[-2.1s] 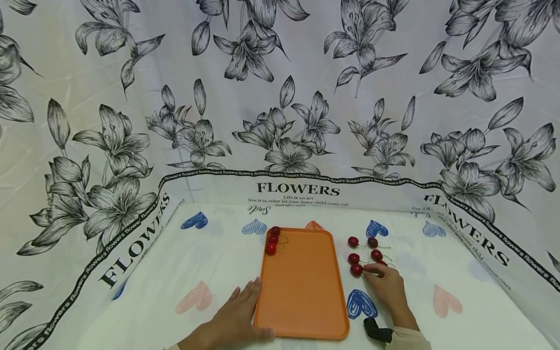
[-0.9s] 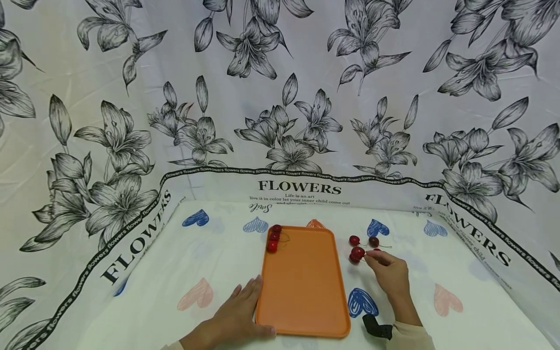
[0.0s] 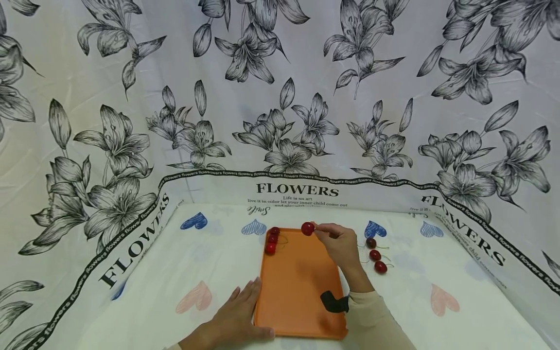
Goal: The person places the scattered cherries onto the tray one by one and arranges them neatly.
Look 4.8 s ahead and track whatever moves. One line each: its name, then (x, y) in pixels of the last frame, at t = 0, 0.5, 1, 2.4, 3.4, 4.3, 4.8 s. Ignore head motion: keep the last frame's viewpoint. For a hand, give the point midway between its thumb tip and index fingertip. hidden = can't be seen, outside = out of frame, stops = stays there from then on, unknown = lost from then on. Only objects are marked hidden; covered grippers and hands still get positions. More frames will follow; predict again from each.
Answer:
red cherry: (307, 228) (287, 231) (273, 241) (269, 257) stops
right hand: (310, 231) (288, 232) (273, 242) (269, 256) (293, 233) (374, 221) (392, 236)

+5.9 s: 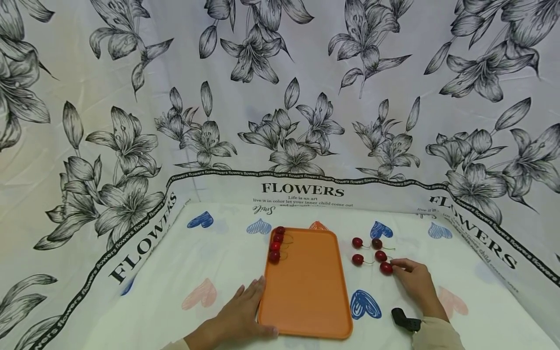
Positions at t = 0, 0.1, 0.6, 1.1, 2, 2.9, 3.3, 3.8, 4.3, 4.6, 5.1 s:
red cherry: (386, 268) (386, 268) (388, 264) (390, 253) (363, 217) (304, 222) (288, 233) (278, 253) (274, 262) (272, 265) (271, 266)
right hand: (389, 267) (389, 267) (391, 267) (395, 255) (369, 219) (307, 223) (290, 235) (279, 252) (275, 262) (272, 264) (272, 266)

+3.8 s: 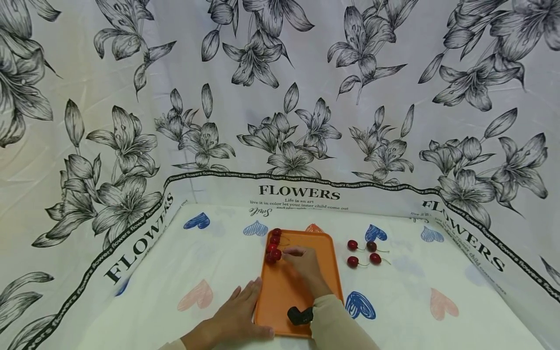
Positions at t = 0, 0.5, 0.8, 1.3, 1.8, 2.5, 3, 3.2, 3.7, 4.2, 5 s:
red cherry: (276, 254) (271, 263) (269, 266) stops
right hand: (277, 254) (272, 263) (269, 265) (269, 267) (273, 260) (295, 226) (334, 219) (350, 223) (358, 245) (357, 262) (357, 266)

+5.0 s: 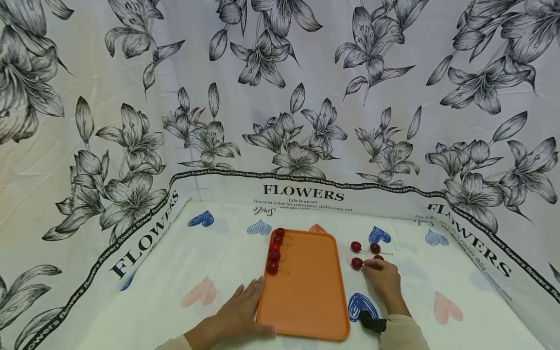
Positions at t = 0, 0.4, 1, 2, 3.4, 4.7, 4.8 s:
red cherry: (357, 262) (354, 252) (329, 236) (276, 260) (270, 277) stops
right hand: (360, 268) (357, 256) (332, 239) (275, 262) (272, 277) (312, 228) (324, 224)

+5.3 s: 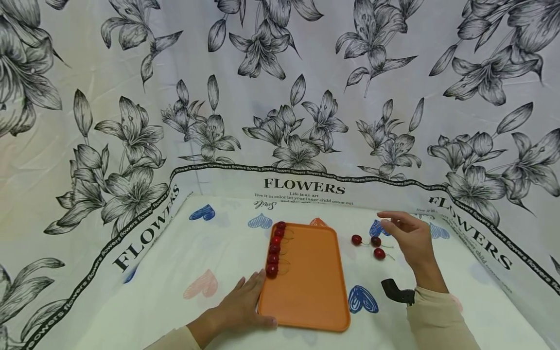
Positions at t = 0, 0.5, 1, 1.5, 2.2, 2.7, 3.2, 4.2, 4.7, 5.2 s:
red cherry: (379, 254) (379, 254) (379, 254) (380, 253) (384, 250) (380, 231) (352, 228) (279, 265) (273, 279) (270, 282)
right hand: (377, 220) (393, 236) (385, 254) (383, 256) (387, 256) (384, 236) (356, 232) (281, 266) (274, 280) (272, 282)

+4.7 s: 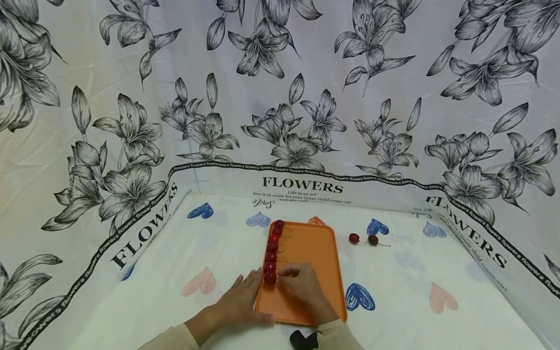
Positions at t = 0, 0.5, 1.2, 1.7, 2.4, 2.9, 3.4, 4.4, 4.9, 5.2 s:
dark red cherry: (373, 240) (373, 240) (373, 240) (373, 240) (373, 240) (373, 240) (373, 240) (373, 241) (379, 236) (383, 226)
right hand: (272, 278) (270, 280) (281, 265) (330, 214) (390, 213) (387, 231) (379, 243) (376, 249) (380, 245) (384, 235)

